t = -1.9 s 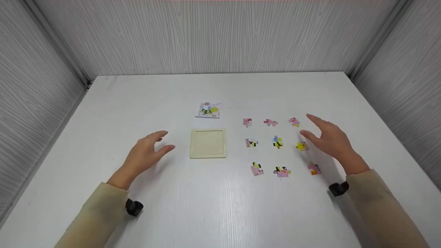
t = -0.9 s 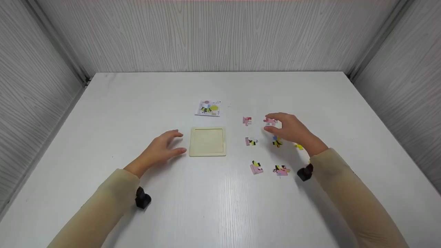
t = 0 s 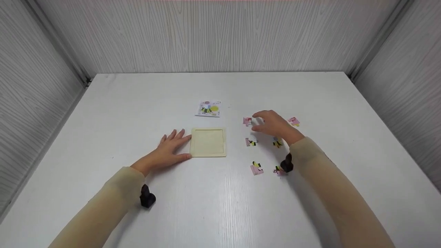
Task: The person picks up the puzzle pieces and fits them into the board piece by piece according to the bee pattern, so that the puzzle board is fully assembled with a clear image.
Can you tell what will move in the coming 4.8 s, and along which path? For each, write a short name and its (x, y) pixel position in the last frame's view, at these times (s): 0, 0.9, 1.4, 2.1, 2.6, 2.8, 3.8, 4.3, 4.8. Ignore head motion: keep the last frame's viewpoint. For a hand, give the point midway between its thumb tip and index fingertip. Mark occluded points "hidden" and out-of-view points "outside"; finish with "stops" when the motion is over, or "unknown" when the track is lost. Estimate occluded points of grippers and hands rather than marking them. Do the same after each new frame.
pink corner puzzle piece with red patch: (247, 121) (247, 121) (246, 122) (231, 122) (216, 126) (212, 127) (199, 135) stops
right hand: (249, 120) (246, 119) (246, 118) (231, 119) (216, 123) (212, 124) (200, 131) stops

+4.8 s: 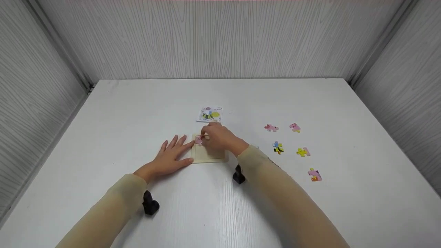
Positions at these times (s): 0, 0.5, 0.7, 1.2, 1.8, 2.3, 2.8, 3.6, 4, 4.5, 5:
right hand: (199, 136) (205, 133) (210, 132) (217, 129) (228, 126) (240, 122) (254, 121) (273, 121) stops

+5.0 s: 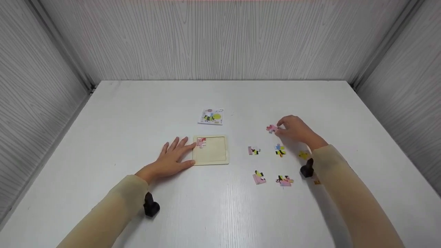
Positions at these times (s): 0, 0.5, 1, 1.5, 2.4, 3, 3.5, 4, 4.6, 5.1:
pink edge puzzle piece with two tabs: (273, 129) (269, 128) (260, 128) (249, 130) (226, 133) (217, 136) (214, 138) (209, 141) stops
right hand: (273, 126) (269, 125) (260, 125) (250, 127) (228, 130) (218, 133) (214, 135) (211, 138) stops

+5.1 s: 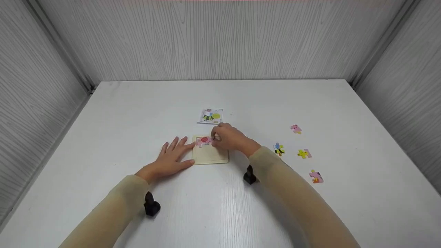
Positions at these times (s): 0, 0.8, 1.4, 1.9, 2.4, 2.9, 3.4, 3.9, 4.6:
right hand: (209, 138) (207, 140) (209, 137) (217, 133) (228, 130) (241, 127) (256, 123) (274, 122) (294, 122)

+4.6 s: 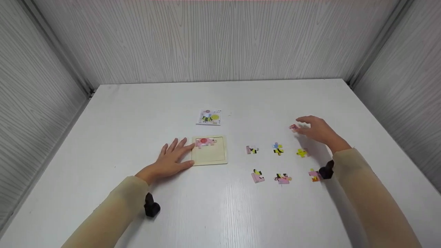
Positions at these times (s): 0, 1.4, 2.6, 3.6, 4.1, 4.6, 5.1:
pink corner puzzle piece with yellow tab: (294, 128) (295, 129) (286, 130) (262, 133) (249, 134) (233, 135) (222, 139)
right hand: (293, 122) (293, 127) (284, 128) (260, 131) (248, 133) (231, 133) (220, 136)

